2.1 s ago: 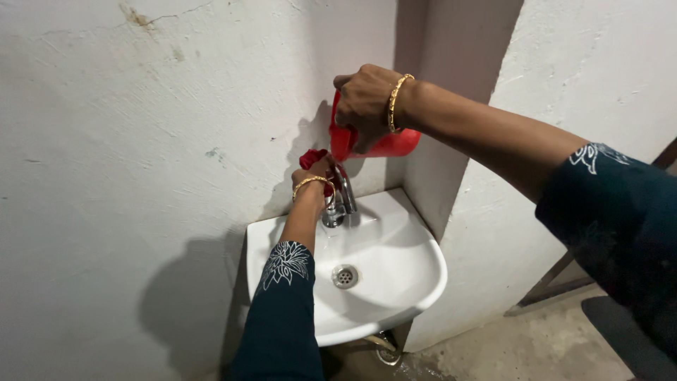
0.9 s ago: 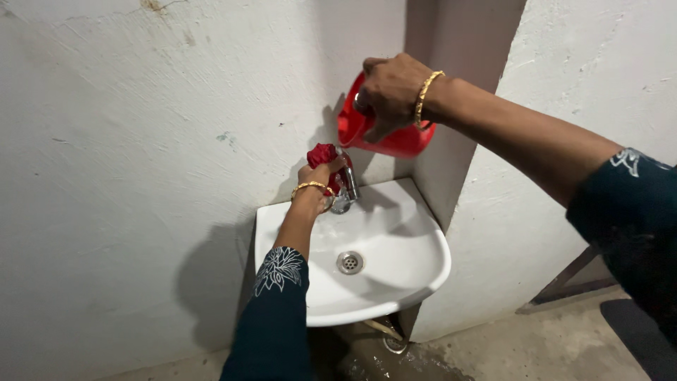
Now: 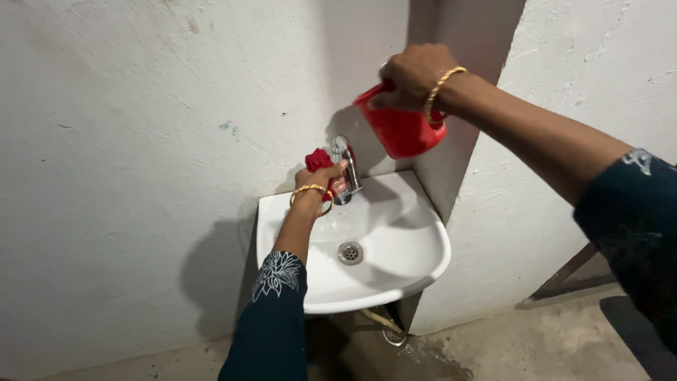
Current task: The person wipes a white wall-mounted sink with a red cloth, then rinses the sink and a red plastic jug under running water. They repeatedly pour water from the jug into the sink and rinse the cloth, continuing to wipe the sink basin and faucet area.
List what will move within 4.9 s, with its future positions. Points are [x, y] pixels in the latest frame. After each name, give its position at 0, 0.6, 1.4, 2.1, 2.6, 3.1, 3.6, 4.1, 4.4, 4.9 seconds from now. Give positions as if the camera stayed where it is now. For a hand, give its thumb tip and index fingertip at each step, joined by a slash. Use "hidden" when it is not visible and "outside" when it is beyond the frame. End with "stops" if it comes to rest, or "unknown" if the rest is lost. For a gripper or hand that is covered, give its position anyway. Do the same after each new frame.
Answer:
red plastic jug: [402, 120] [426, 223] [429, 242] [346, 228] [382, 257] [381, 246] [456, 198] [374, 234] [265, 239] [164, 316]
red cloth: [319, 164] [322, 220] [281, 221] [271, 228] [281, 235] [307, 244] [327, 251] [299, 249] [240, 268] [134, 321]
left hand: [342, 165]/[336, 169] [341, 220]/[335, 226] [299, 216]/[292, 222] [291, 222]/[282, 230] [300, 228]/[291, 238] [322, 257]/[312, 250] [341, 266]/[330, 256] [317, 250]/[306, 251] [231, 233]/[243, 247] [160, 317]/[149, 308]
right hand: [372, 105]/[390, 89] [404, 182]/[424, 179] [408, 224]/[426, 212] [345, 218]/[366, 207] [361, 264]/[361, 246] [404, 265]/[400, 249] [448, 240]/[444, 229] [369, 236]/[377, 209] [302, 252]/[308, 228] [220, 326]/[199, 286]

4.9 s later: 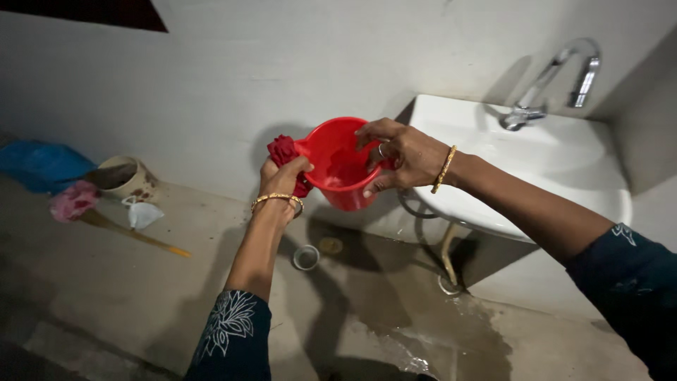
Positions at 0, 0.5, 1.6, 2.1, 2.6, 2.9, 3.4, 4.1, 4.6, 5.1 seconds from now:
red plastic jug: [341, 163] [304, 187] [297, 263] [285, 281] [298, 280] [307, 282] stops
red cloth: [287, 159] [253, 186] [259, 272] [247, 298] [247, 297] [253, 288] [275, 242] [397, 156] hidden hidden
left hand: [309, 164]/[299, 152] [274, 192]/[265, 179] [267, 266]/[263, 274] [259, 290]/[255, 295] [261, 292]/[256, 295] [265, 286]/[260, 288] [258, 232]/[279, 233] [371, 122]/[402, 153] [496, 89]/[501, 123] [556, 116]/[538, 138]
right hand: [373, 195]/[362, 150] [329, 179]/[339, 168] [318, 252]/[320, 247] [303, 273]/[309, 267] [321, 282]/[324, 278] [312, 280]/[319, 267] [275, 197]/[280, 200] [387, 129]/[389, 129] [507, 95]/[507, 118] [537, 138]/[543, 150]

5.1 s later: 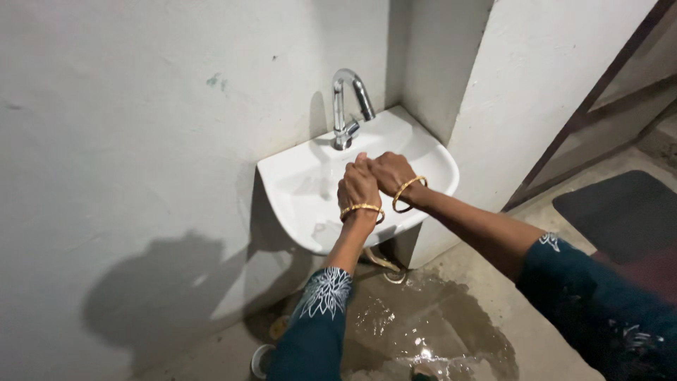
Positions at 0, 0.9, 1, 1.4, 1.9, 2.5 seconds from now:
red cloth: hidden [298, 206] [293, 218] [285, 251] [302, 243] [304, 225]
left hand: [362, 153]/[363, 171] [308, 191]/[297, 208] [302, 199]/[283, 219] [287, 237]/[269, 259] [300, 229]/[286, 244] [308, 214]/[293, 227]
right hand: [362, 168]/[372, 173] [439, 149]/[442, 152] [445, 152]/[447, 151] [449, 161]/[458, 158] [455, 155]/[462, 157] [461, 148]/[467, 151]

